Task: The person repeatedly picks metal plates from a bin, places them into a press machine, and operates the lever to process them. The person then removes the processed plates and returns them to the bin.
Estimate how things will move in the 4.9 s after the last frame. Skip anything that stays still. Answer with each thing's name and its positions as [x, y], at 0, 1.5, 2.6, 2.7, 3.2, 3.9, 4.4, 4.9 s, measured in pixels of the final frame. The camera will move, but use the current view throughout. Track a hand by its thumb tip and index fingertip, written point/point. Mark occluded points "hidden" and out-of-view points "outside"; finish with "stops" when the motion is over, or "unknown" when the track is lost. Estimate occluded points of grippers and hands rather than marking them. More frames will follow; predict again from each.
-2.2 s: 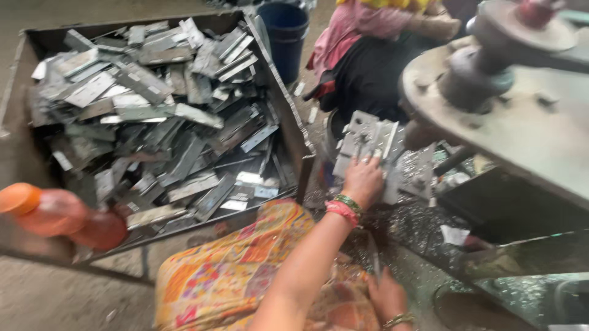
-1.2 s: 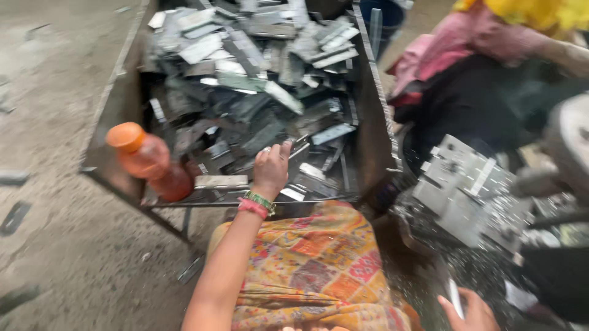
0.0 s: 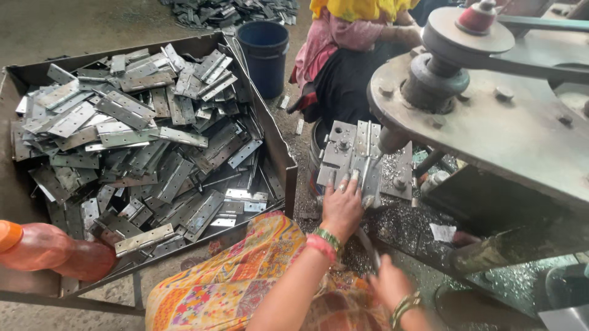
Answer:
metal press lever: [371, 252] [378, 246] [370, 241] [376, 241] [370, 240] [370, 256] stops
steel hinge plate: [364, 178] [367, 157] [363, 183] [366, 193] [340, 174] [364, 179] [364, 173] [364, 161]
left hand: [363, 194]/[357, 181] [361, 185]/[360, 177] [357, 208]/[358, 193] [357, 214]/[359, 204] [370, 185]/[369, 174] [364, 193]/[359, 184] [360, 190]/[358, 181] [362, 181]/[358, 171]
right hand: [365, 273]/[383, 267] [368, 270]/[386, 266] [377, 248]/[393, 239] [379, 247]/[396, 237] [379, 246]/[394, 236] [368, 268]/[382, 259] [367, 273]/[381, 270] [367, 268]/[384, 263]

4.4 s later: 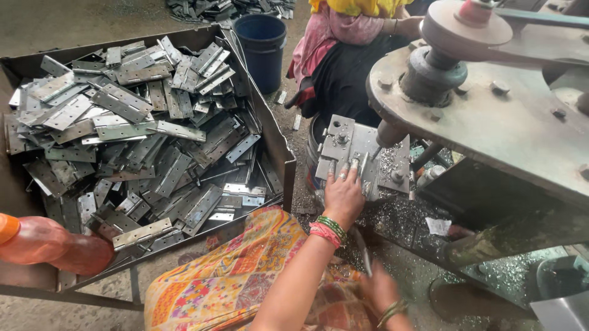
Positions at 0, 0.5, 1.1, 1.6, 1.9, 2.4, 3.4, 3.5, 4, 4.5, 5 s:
metal press lever: [365, 257] [367, 255] [366, 262] [367, 260] [370, 255] [383, 239] [390, 243] [382, 240] [373, 244] [369, 252] [369, 246]
steel hinge plate: [363, 171] [362, 159] [364, 163] [365, 154] [366, 147] [366, 136] stops
steel hinge plate: hidden hidden hidden hidden hidden hidden [180, 201] [182, 188] [354, 182] [362, 177] [364, 157]
left hand: [358, 187]/[356, 179] [360, 179]/[356, 169] [359, 188]/[356, 178] [362, 182]/[359, 173] [362, 174]/[359, 168] [307, 192]/[303, 180] [182, 191]/[188, 188] [181, 186]/[186, 182] [353, 207]/[354, 199] [356, 198]/[355, 186] [359, 180]/[355, 174]
right hand: [362, 271]/[376, 267] [363, 265]/[379, 261] [359, 276]/[374, 269] [358, 276]/[376, 268] [365, 273]/[382, 268] [386, 250]/[399, 237] [392, 253]/[403, 241] [383, 251]/[393, 238] [369, 251]/[379, 242] [362, 270]/[379, 253] [363, 268]/[379, 262]

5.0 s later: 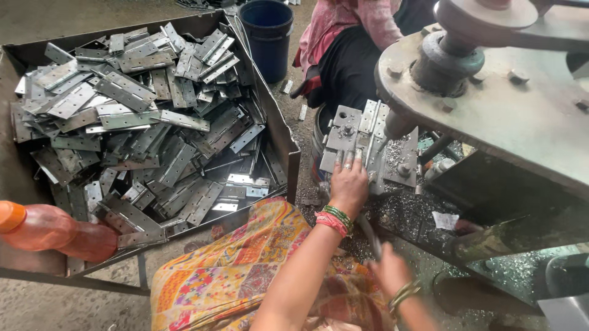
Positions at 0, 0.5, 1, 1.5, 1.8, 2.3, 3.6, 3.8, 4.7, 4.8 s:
metal press lever: [374, 244] [374, 249] [368, 259] [376, 243] [372, 238] [379, 243] [374, 246] [371, 253] [370, 258] [373, 250]
steel hinge plate: [369, 154] [372, 149] [369, 144] [366, 179] [367, 177] [358, 166] [367, 156] [367, 153] [369, 137] [363, 132]
left hand: [363, 178]/[360, 171] [366, 174]/[365, 169] [363, 166]/[361, 161] [361, 201]/[362, 190] [373, 194]/[371, 191] [361, 186]/[347, 171] [364, 174]/[361, 165] [361, 183]/[360, 175] [364, 166]/[362, 159] [357, 177]/[356, 170]
right hand: [367, 266]/[383, 260] [364, 268]/[382, 265] [364, 269]/[381, 261] [375, 245]/[391, 234] [376, 244]/[394, 231] [373, 250]/[389, 237] [368, 264]/[384, 261] [362, 268]/[377, 260] [364, 267]/[378, 260] [365, 272]/[381, 266]

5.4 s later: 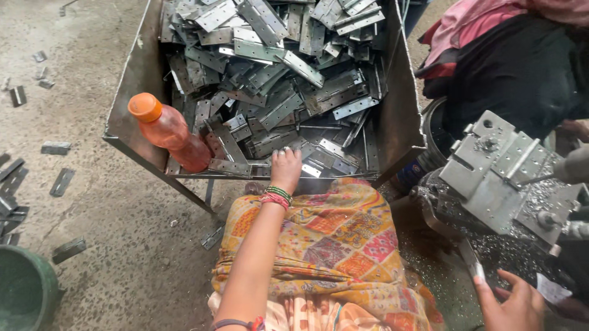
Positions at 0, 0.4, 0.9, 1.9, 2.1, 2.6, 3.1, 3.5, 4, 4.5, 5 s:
metal press lever: [475, 267] [477, 268] [474, 274] [448, 285] [455, 275] [463, 271] [462, 273] [449, 284] [474, 271] [476, 272] [456, 280]
steel hinge plate: [293, 154] [305, 146] [492, 202] [505, 184] [507, 186] [508, 179] [513, 169] [515, 166] [505, 219] [482, 181] [496, 197]
left hand: [295, 159]/[295, 155] [310, 148]/[312, 141] [496, 222]/[488, 188] [489, 210]/[488, 195] [487, 210]/[488, 197] [490, 204]/[491, 192] [491, 198]/[490, 192] [494, 191]/[491, 189] [498, 232]/[501, 224] [499, 202]/[489, 179] [489, 219]/[489, 200]
right hand: [479, 286]/[504, 282] [475, 279]/[500, 273] [467, 275]/[490, 270] [436, 290]/[454, 293] [438, 292]/[460, 294] [441, 288]/[463, 294] [440, 290]/[462, 297] [434, 292]/[451, 298] [479, 281]/[508, 278] [476, 282]/[501, 277] [445, 292]/[466, 287]

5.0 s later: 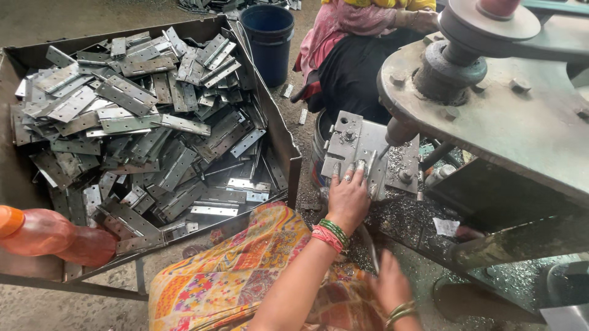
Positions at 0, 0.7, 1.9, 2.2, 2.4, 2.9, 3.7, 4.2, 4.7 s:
metal press lever: [373, 254] [370, 259] [377, 245] [374, 251] [388, 245] [390, 250] [375, 249] [369, 259] [370, 257]
steel hinge plate: [369, 173] [370, 159] [374, 140] [374, 133] [371, 139] [371, 139] [371, 139] [371, 139] hidden
steel hinge plate: [223, 196] [223, 196] [223, 196] [223, 196] [223, 196] [219, 200] [364, 179] [369, 173] [367, 161]
left hand: [367, 194]/[362, 179] [364, 185]/[362, 175] [367, 167]/[365, 161] [359, 170]/[360, 166] [293, 184]/[289, 172] [205, 203]/[210, 193] [360, 200]/[355, 181] [364, 189]/[362, 175] [363, 179]/[362, 170]
right hand: [368, 269]/[382, 255] [365, 276]/[381, 266] [365, 267]/[385, 264] [364, 271]/[381, 268] [376, 256]/[394, 247] [383, 260]/[400, 249] [366, 261]/[383, 248] [363, 273]/[377, 263] [365, 266]/[382, 261]

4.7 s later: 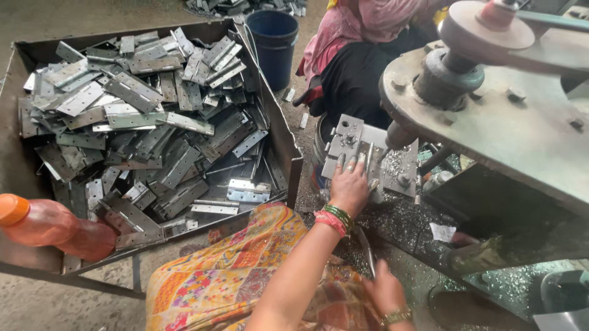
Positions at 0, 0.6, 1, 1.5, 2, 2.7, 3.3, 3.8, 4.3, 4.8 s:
metal press lever: [370, 257] [368, 259] [367, 260] [366, 263] [380, 242] [377, 243] [373, 251] [374, 245] [369, 256] [371, 249]
steel hinge plate: [368, 163] [369, 161] [370, 151] [372, 143] [369, 191] [354, 172] [368, 174] [368, 173] [368, 171] [367, 159]
left hand: [365, 179]/[364, 171] [362, 184]/[361, 177] [368, 174]/[366, 168] [365, 164]/[364, 159] [359, 210]/[363, 198] [363, 194]/[349, 178] [367, 195]/[363, 181] [365, 196]/[361, 184] [361, 193]/[361, 184] [361, 179]/[360, 172]
right hand: [365, 267]/[382, 262] [361, 272]/[376, 266] [363, 270]/[378, 264] [360, 273]/[376, 269] [365, 254]/[386, 255] [363, 260]/[388, 256] [365, 270]/[384, 261] [363, 263]/[384, 256] [363, 272]/[378, 265] [361, 266]/[381, 259]

